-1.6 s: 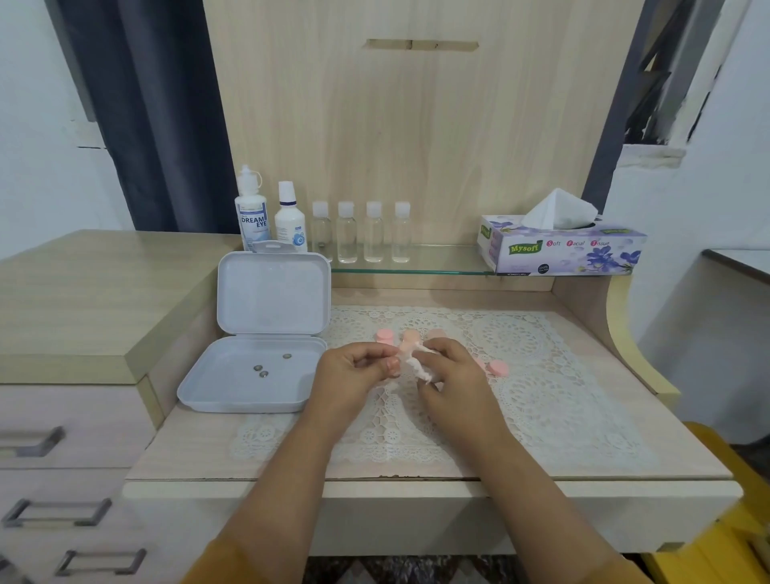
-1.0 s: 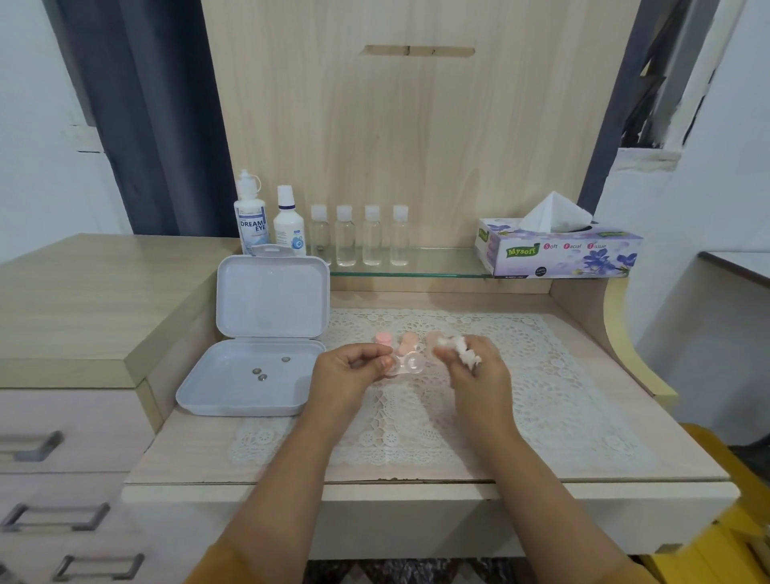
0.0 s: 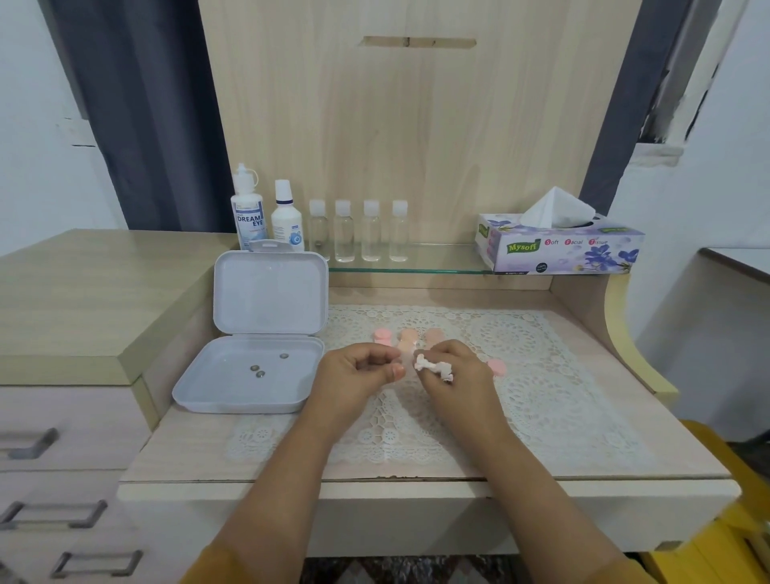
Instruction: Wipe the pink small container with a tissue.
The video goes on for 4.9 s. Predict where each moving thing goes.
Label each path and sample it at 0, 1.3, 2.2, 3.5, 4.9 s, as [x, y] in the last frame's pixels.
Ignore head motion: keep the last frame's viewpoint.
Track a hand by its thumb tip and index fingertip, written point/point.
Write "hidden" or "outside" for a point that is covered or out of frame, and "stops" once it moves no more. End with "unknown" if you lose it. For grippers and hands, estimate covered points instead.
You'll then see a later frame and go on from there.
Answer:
crumpled white tissue: [434, 366] [442, 358] [425, 376] [417, 372] [425, 371]
left hand: [404, 372]/[402, 356] [382, 351]/[388, 337] [384, 352]/[391, 346] [406, 375]/[405, 356] [405, 376]/[397, 362]
right hand: [421, 366]/[410, 363] [424, 357]/[419, 359] [415, 380]/[397, 379] [412, 373]/[397, 357] [416, 371]/[406, 358]

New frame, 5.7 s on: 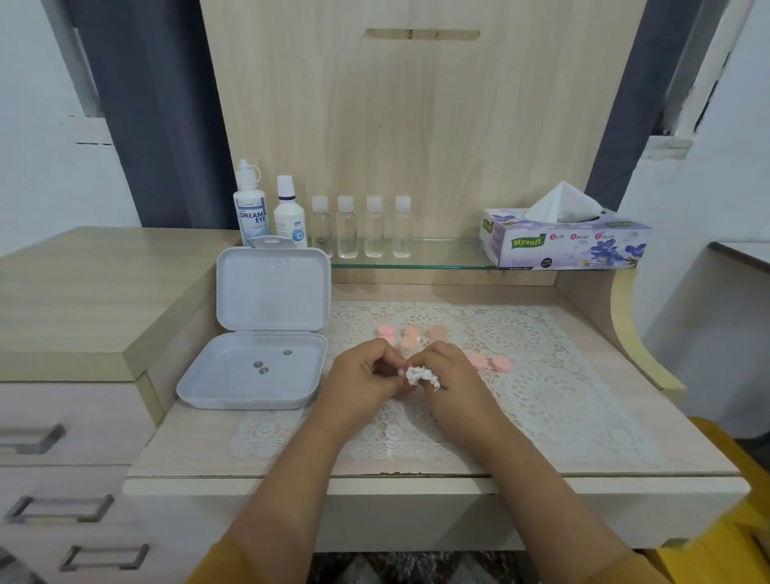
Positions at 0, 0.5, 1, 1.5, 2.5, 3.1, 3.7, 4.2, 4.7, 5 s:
clear pinkish contact lens case: [403, 370] [415, 354] [415, 353] [420, 354] [411, 359] [410, 362] [415, 364] stops
crumpled white tissue: [422, 377] [453, 344] [452, 348] [465, 352] [425, 352] [426, 353] [433, 346] [434, 342] [438, 340] [421, 351]
left hand: [413, 387]/[409, 373] [408, 365]/[408, 344] [409, 370]/[412, 342] [410, 369]/[412, 342] [410, 369]/[411, 344] [411, 371]/[412, 345] [413, 383]/[415, 355] [416, 385]/[417, 359] [417, 381]/[414, 356] [416, 385]/[414, 364]
right hand: [411, 378]/[396, 374] [447, 335]/[431, 336] [449, 339]/[433, 338] [451, 354]/[444, 339] [433, 347]/[408, 356] [431, 351]/[417, 359] [427, 355]/[424, 350] [429, 355]/[420, 338] [424, 351]/[427, 349] [416, 358]/[409, 374]

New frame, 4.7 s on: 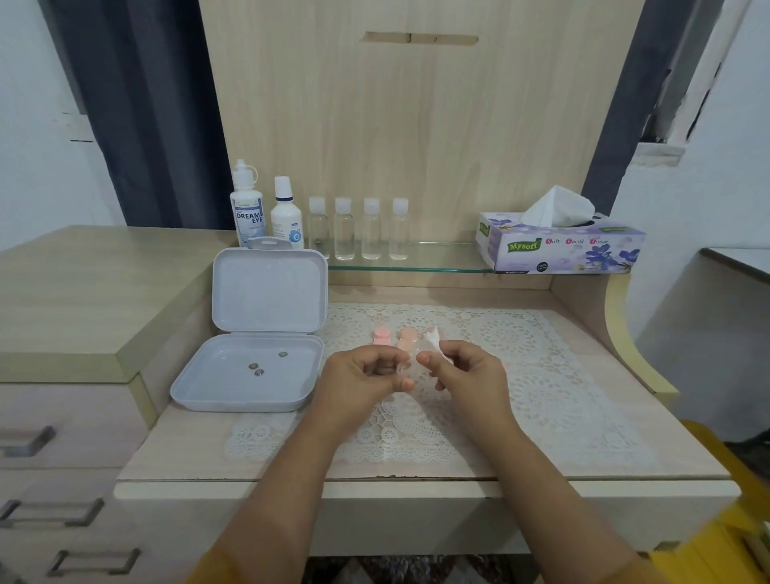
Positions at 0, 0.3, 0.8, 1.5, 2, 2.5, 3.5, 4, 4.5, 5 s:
clear pinkish contact lens case: [409, 368] [411, 371] [401, 385] [400, 353] [408, 357] [414, 369] [418, 375] hidden hidden hidden
crumpled white tissue: [434, 343] [418, 354] [417, 379] [426, 352] [434, 344] [430, 361] hidden hidden hidden [159, 460]
left hand: [413, 384]/[410, 359] [412, 388]/[410, 367] [403, 357]/[413, 358] [396, 359]/[404, 341] [405, 363]/[406, 356] [411, 377]/[414, 368] [410, 378]/[394, 343] [385, 349]/[388, 350] [362, 349]/[372, 350] [136, 444]/[150, 449]
right hand: [421, 354]/[424, 352] [412, 361]/[406, 377] [401, 380]/[409, 393] [415, 353]/[415, 360] [438, 356]/[426, 351] [431, 364]/[423, 359] [449, 356]/[444, 331] [434, 347]/[423, 368] [421, 355]/[400, 341] [157, 471]/[131, 472]

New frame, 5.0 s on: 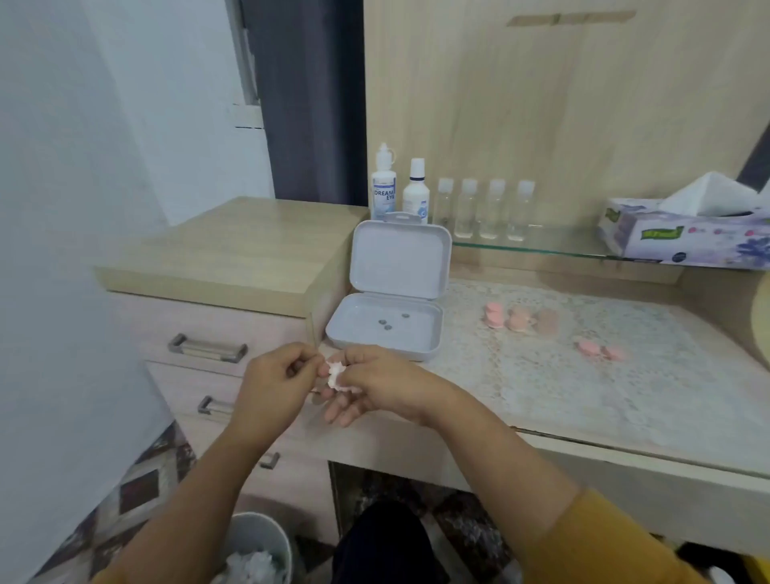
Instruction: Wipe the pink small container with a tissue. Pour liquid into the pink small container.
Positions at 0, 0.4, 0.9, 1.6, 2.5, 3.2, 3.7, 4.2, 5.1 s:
crumpled white tissue: [337, 376] [248, 454] hidden hidden hidden hidden hidden hidden hidden
white solution bottle with blue neck ring: [415, 201] [415, 201] [415, 201] [415, 201] [415, 201] [422, 201] [421, 174] [485, 250] [488, 311]
small white bottle cap: [417, 167] [417, 167] [417, 167] [417, 167] [417, 167] [418, 168] [418, 131] [486, 203] [491, 277]
left hand: [314, 364]/[327, 368] [220, 448]/[225, 459] [197, 484]/[189, 504] [374, 339]/[370, 357] [421, 191]/[408, 197] [425, 199]/[414, 198] [429, 165]/[412, 164] [499, 243]/[486, 227] [509, 313]/[474, 295]
right hand: [335, 383]/[320, 380] [240, 461]/[230, 456] [230, 486]/[223, 467] [417, 328]/[404, 320] [558, 306]/[547, 293] [561, 306]/[549, 295] [561, 306]/[550, 295] [558, 303]/[549, 292] [534, 302]/[527, 294]

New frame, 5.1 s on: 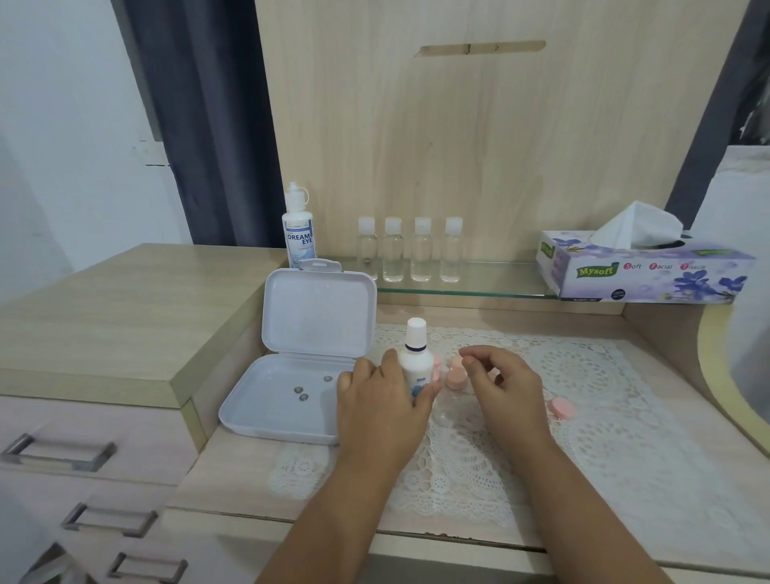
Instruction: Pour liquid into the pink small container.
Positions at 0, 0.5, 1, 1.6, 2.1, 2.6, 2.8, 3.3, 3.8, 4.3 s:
clear pinkish contact lens case: hidden hidden hidden hidden hidden hidden hidden hidden [463, 417] [500, 386]
white solution bottle with blue neck ring: [416, 372] [420, 373] [422, 371] [417, 372] [421, 371] [421, 372] [420, 372] [421, 373] [425, 372] [440, 374]
small white bottle cap: [416, 332] [425, 328] [429, 326] [420, 327] [425, 325] [451, 313] [486, 368] [492, 391] [512, 432] [512, 432]
left hand: [438, 375]/[400, 354] [438, 378]/[405, 373] [434, 378]/[405, 369] [433, 374]/[404, 371] [436, 377]/[406, 367] [437, 381]/[406, 365] [434, 381]/[405, 367] [433, 381]/[406, 368] [435, 385]/[407, 361] [444, 397]/[423, 355]
right hand: [467, 358]/[457, 350] [416, 336]/[432, 323] [409, 328]/[426, 326] [415, 328]/[408, 319] [410, 326]/[430, 286] [452, 307]/[460, 273] [481, 363]/[485, 332] [484, 389]/[485, 364] [465, 424]/[470, 403] [503, 399]/[506, 376]

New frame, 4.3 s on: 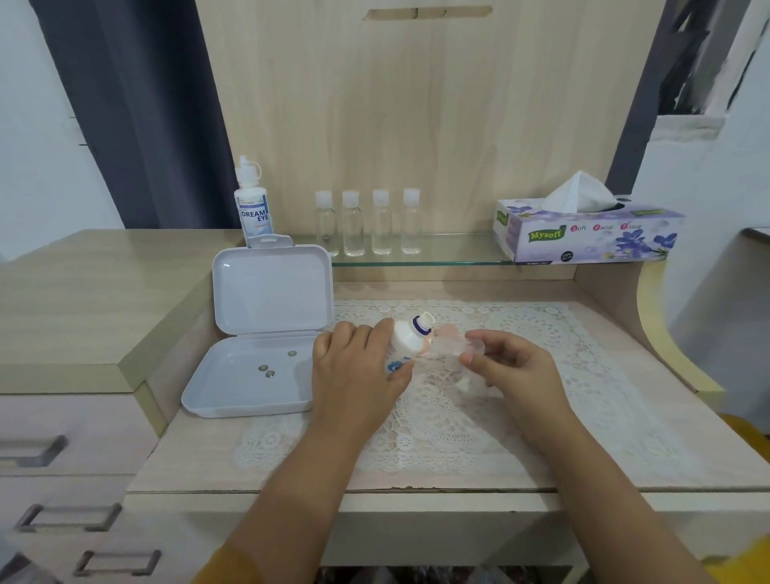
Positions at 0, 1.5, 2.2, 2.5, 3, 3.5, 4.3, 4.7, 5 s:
left hand: [408, 363]/[385, 323] [387, 356]/[384, 320] [386, 357]/[384, 319] [384, 356]/[384, 319] [382, 354]/[385, 317] stops

